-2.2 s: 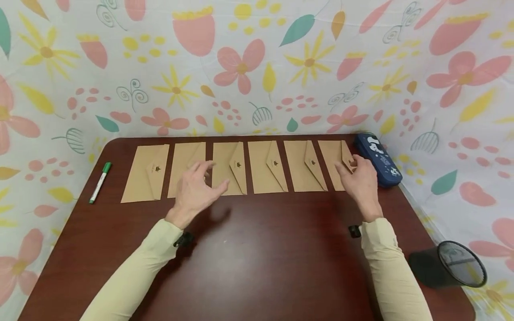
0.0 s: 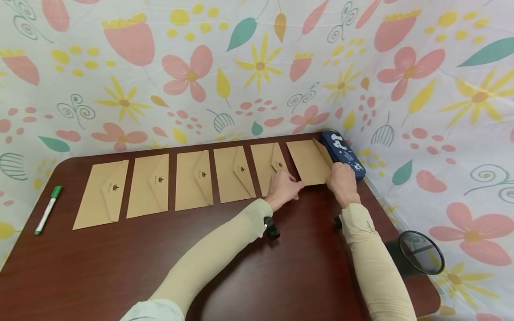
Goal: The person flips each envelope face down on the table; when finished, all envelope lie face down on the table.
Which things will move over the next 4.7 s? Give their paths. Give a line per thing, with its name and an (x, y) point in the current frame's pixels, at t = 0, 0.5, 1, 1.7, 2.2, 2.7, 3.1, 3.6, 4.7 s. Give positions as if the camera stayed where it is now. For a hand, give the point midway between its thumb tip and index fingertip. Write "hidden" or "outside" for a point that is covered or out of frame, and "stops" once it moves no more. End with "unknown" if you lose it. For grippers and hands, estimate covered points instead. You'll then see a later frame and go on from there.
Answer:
brown paper envelope: (310, 162) (313, 159) (311, 158) (307, 155) (308, 151) (304, 144) (295, 142) (299, 145) (307, 163)
left hand: (310, 185) (315, 179) (314, 171) (309, 171) (307, 172) (321, 161) (320, 161) (310, 166) (312, 178)
right hand: (343, 176) (347, 177) (347, 173) (337, 165) (332, 165) (325, 161) (315, 166) (319, 167) (331, 180)

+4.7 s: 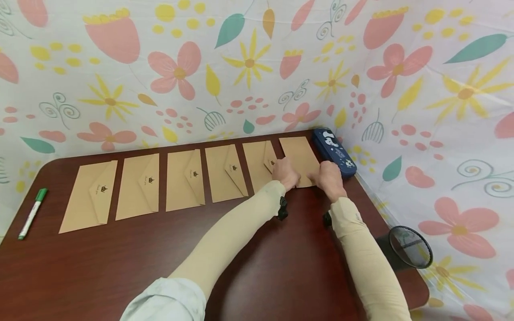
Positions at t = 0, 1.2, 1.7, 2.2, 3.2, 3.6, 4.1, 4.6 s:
brown paper envelope: (261, 165) (261, 165) (263, 165) (266, 163) (265, 163) (267, 162) (272, 160) (274, 157)
left hand: (305, 176) (270, 180) (264, 183) (264, 181) (266, 169) (266, 170) (272, 174) (276, 175)
right hand: (323, 177) (288, 182) (290, 184) (299, 176) (290, 170) (289, 168) (293, 163) (293, 161)

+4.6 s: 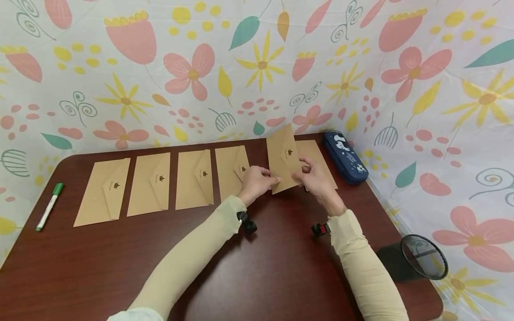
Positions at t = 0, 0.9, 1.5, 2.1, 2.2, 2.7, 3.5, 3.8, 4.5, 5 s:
brown paper envelope: (284, 159) (274, 151) (276, 153) (275, 156) (275, 157) (272, 164) stops
left hand: (285, 177) (295, 165) (283, 168) (277, 168) (276, 169) (273, 182) (274, 188) (274, 188) (262, 174) (244, 177)
right hand: (303, 164) (286, 170) (287, 173) (295, 171) (295, 171) (295, 174) (296, 179) (297, 183) (269, 180) (257, 188)

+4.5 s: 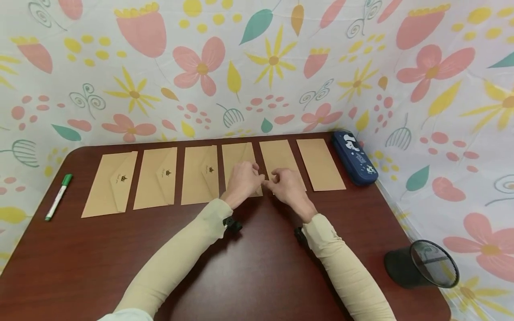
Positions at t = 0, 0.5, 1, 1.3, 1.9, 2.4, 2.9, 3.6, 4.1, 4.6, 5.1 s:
left hand: (269, 172) (250, 174) (238, 176) (236, 175) (240, 170) (240, 169) (240, 170) (243, 172) (254, 166) (260, 167) (249, 166)
right hand: (276, 179) (263, 186) (266, 187) (272, 185) (275, 182) (267, 175) (265, 171) (265, 166) (263, 165) (254, 169) (251, 172)

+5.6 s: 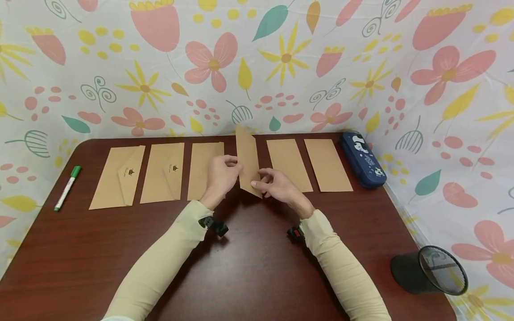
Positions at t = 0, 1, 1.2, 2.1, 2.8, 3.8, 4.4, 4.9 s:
left hand: (249, 163) (245, 184) (246, 184) (247, 173) (213, 171) (199, 172) (199, 170) (203, 174)
right hand: (263, 177) (272, 177) (273, 180) (263, 177) (229, 188) (236, 189) (240, 186) (238, 178)

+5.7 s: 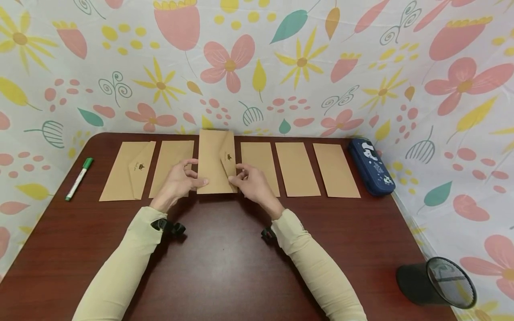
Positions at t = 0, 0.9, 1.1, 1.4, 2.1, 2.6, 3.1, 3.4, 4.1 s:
left hand: (212, 170) (215, 173) (215, 169) (231, 169) (227, 165) (214, 164) (205, 165) (204, 167) (211, 176)
right hand: (240, 172) (238, 168) (236, 167) (234, 167) (221, 170) (217, 171) (228, 170) (232, 172) (236, 175)

